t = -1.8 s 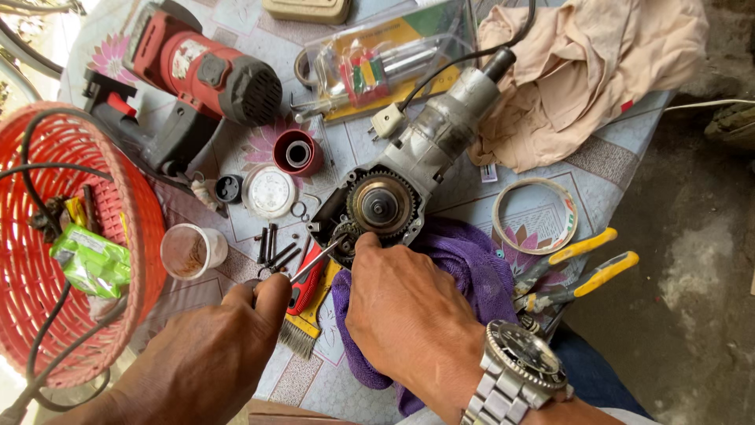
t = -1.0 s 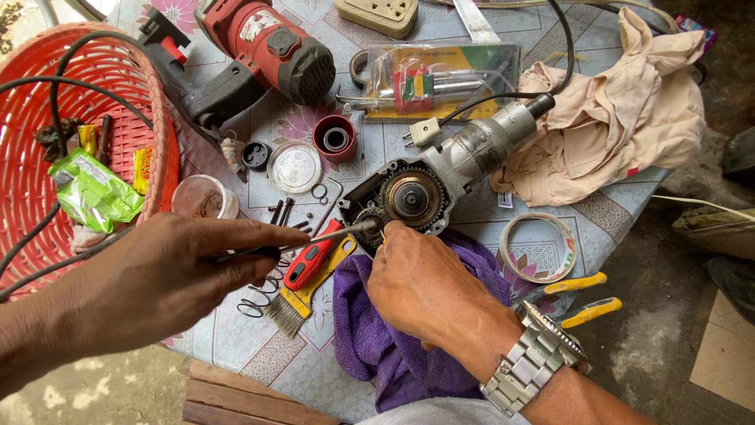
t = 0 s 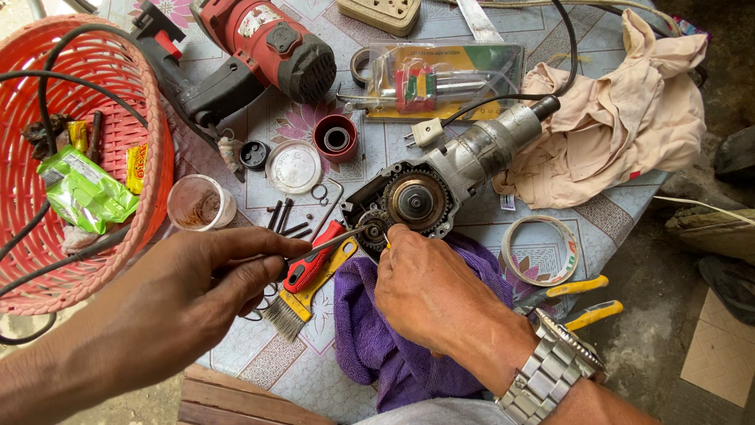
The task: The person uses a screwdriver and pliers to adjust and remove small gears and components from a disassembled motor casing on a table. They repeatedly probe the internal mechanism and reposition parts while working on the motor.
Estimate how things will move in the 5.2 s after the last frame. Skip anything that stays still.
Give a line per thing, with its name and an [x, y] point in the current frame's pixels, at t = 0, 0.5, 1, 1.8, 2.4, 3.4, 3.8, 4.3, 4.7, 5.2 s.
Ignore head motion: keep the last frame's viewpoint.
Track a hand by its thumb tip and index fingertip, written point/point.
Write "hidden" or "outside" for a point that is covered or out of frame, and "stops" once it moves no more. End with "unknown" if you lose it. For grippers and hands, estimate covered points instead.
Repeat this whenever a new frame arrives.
metal gearbox casing with gears: [445, 178] [445, 178] [445, 178] [445, 178] [445, 178] [444, 195] [429, 176] [424, 158] stops
screwdriver with black and yellow handle: [278, 264] [278, 268] [286, 268] [310, 287] [309, 272] [320, 302] [315, 292] [324, 257] [320, 255] [337, 283]
small yellow tester screwdriver: [388, 244] [383, 248] [387, 247] hidden hidden [450, 190] [420, 157] [416, 126] stops
left hand: [279, 271]/[294, 260] [281, 261]/[294, 264] [278, 262]/[289, 271] [301, 316]/[320, 273] [292, 307]/[323, 249] [321, 316]/[334, 276] [342, 287]/[331, 282] [354, 238]/[352, 245] [348, 235]/[347, 242] [370, 271]/[359, 263]
right hand: [376, 265]/[396, 276] [377, 259]/[390, 265] [383, 256]/[395, 263] [378, 265]/[391, 270] [390, 260]/[399, 264] [411, 214]/[433, 175] [394, 180]/[425, 171] [387, 153]/[420, 140] [387, 180]/[417, 125] [384, 209]/[417, 142]

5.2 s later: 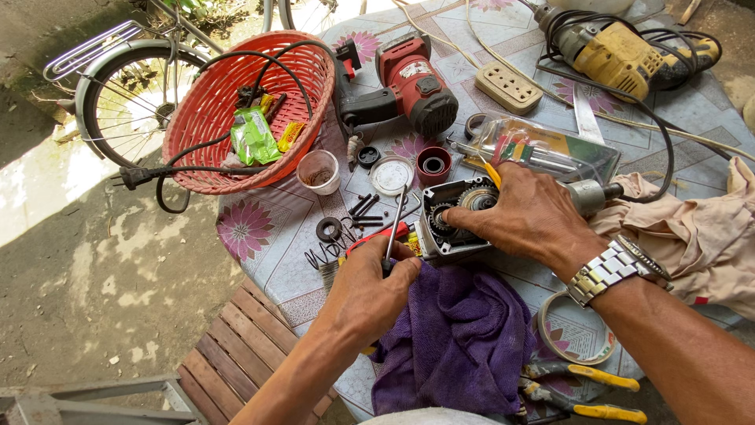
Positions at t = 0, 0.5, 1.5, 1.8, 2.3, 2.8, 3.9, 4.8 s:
metal gearbox casing with gears: [495, 210] [497, 209] [510, 218] [512, 217] [513, 218] [503, 230] stops
screwdriver with black and yellow handle: [387, 262] [408, 281] [397, 276] [396, 281] [379, 263] [368, 255] [354, 243] [349, 222]
small yellow tester screwdriver: [493, 176] [495, 180] [483, 191] [482, 192] [485, 197] [443, 265] [433, 248] [428, 245]
left hand: [416, 261]/[409, 259] [425, 263]/[437, 267] [414, 256]/[419, 266] [415, 258]/[414, 274] [409, 259]/[412, 231] [389, 247]/[400, 239] [368, 247]/[386, 229] [353, 236]/[383, 223]
right hand: [446, 221]/[491, 193] [468, 205]/[496, 193] [460, 213]/[492, 204] [459, 215]/[489, 202] [464, 211]/[487, 196] [443, 261]/[422, 270] [422, 248]/[416, 260] [419, 245]/[411, 257]

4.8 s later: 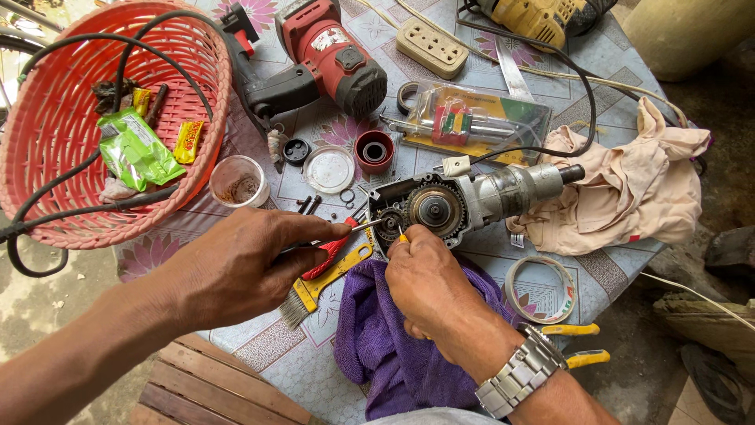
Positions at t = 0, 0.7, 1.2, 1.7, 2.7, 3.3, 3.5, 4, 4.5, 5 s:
screwdriver with black and yellow handle: [313, 241] [319, 233] [312, 222] [320, 206] [310, 179] [305, 231] [314, 238] [327, 238] [335, 240] [327, 231]
small yellow tester screwdriver: [403, 241] [401, 239] [399, 239] [405, 226] [403, 228] [406, 234] [406, 233] [406, 231] [410, 227] [416, 226]
left hand: [323, 259]/[351, 231] [342, 237]/[362, 219] [321, 232]/[346, 222] [332, 217]/[356, 208] [316, 189]/[340, 191] [313, 242]/[326, 224] [329, 247]/[353, 224] [343, 244]/[361, 224] [350, 244]/[360, 233] [330, 238]/[345, 227]
right hand: [395, 245]/[386, 257] [392, 235]/[396, 245] [395, 253]/[405, 252] [401, 245]/[408, 253] [399, 242]/[412, 248] [400, 239]/[410, 247] [401, 245]/[412, 249] [401, 246]/[414, 247] [403, 246]/[417, 246] [412, 248]/[422, 248]

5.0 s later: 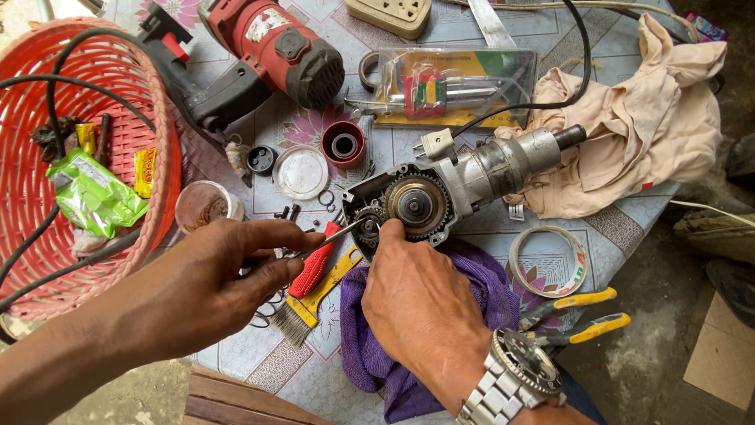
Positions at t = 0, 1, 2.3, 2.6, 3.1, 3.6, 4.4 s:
metal gearbox casing with gears: [453, 189] [453, 189] [465, 191] [471, 202] [484, 208] stops
screwdriver with black and yellow handle: [293, 260] [281, 269] [340, 356] [338, 346] [306, 315] [316, 298] [325, 240]
small yellow tester screwdriver: [388, 235] [400, 234] [456, 176] [458, 216] [349, 268] [349, 274] [357, 235]
left hand: [294, 270]/[313, 248] [290, 281]/[319, 244] [355, 356]/[339, 302] [355, 339]/[350, 310] [338, 284]/[342, 281] [334, 262]/[346, 281] [331, 204]/[346, 218]
right hand: [386, 263]/[399, 258] [393, 239]/[410, 247] [443, 185]/[444, 198] [434, 185]/[414, 192] [304, 236]/[303, 230] [350, 243]/[390, 216] [344, 264]/[386, 255]

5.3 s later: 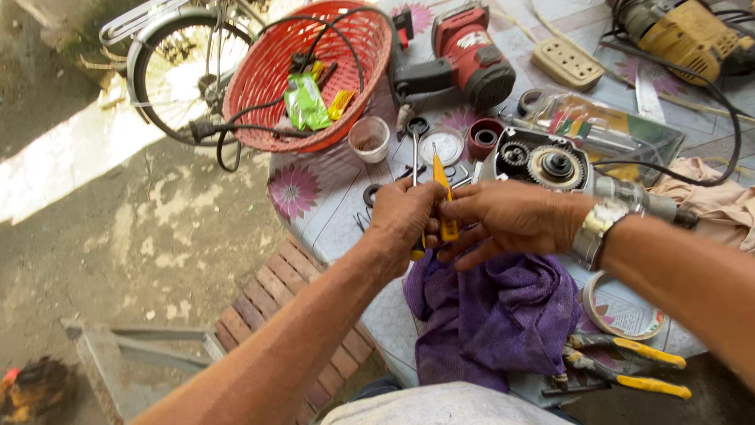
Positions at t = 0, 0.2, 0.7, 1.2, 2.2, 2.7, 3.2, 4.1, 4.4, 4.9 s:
metal gearbox casing with gears: [578, 181] [578, 181] [578, 181] [578, 181] [555, 179] [558, 179] [570, 183] stops
screwdriver with black and yellow handle: [415, 192] [424, 208] [425, 218] [413, 216] [420, 224] [419, 225] [420, 206] [460, 196] [459, 202] [443, 184]
small yellow tester screwdriver: [445, 201] [458, 211] [457, 225] [444, 224] [447, 233] [448, 234] [454, 210] [500, 193] [506, 215] [514, 208]
left hand: [442, 190]/[440, 195] [452, 203]/[449, 209] [453, 212]/[448, 221] [441, 213]/[435, 224] [446, 220]/[437, 231] [447, 223]/[439, 231] [452, 201]/[447, 208] [493, 194]/[491, 206] [497, 208]/[493, 216] [460, 185]/[465, 184]
right hand: [439, 206]/[429, 222] [454, 215]/[448, 232] [465, 233]/[468, 258] [539, 205]/[555, 206] [522, 182]/[537, 149] [525, 179]/[540, 147] [524, 197]/[533, 150] [503, 182]/[482, 204] [510, 199]/[487, 200] [509, 201]/[497, 203]

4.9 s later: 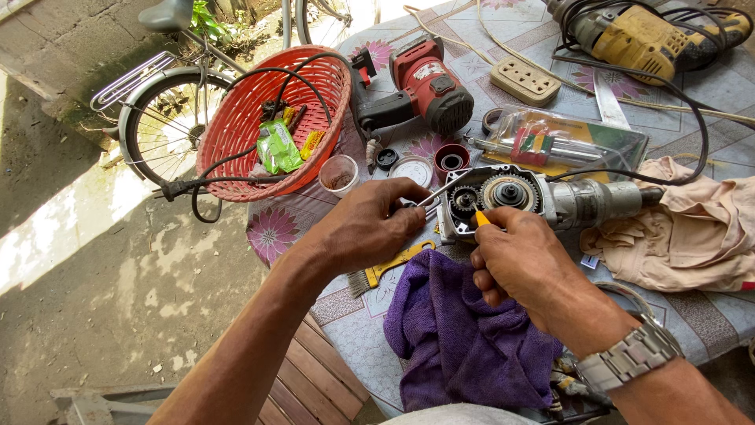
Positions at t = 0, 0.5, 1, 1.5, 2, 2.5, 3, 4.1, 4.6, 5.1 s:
screwdriver with black and yellow handle: [407, 214] [396, 207] [387, 204] [389, 205] [380, 209] [384, 210] [373, 221] [351, 223] [356, 219] [369, 217]
small yellow tester screwdriver: [485, 227] [482, 231] [480, 242] [470, 255] [466, 260] [460, 240] [447, 265] [440, 236] [447, 229] [449, 224]
left hand: [422, 214]/[430, 209] [416, 202]/[426, 191] [401, 201]/[420, 191] [404, 202]/[427, 196] [395, 210]/[416, 206] [394, 211]/[411, 208] [376, 225]/[397, 218] [355, 226]/[378, 218] [360, 223]/[382, 212] [375, 215]/[393, 209]
right hand: [477, 222]/[469, 223] [471, 225]/[465, 226] [467, 227]/[456, 233] [459, 227]/[453, 234] [450, 244]/[447, 244] [434, 248]/[443, 256] [432, 251]/[421, 256] [426, 247]/[434, 261] [436, 252]/[449, 252] [439, 245]/[455, 248]

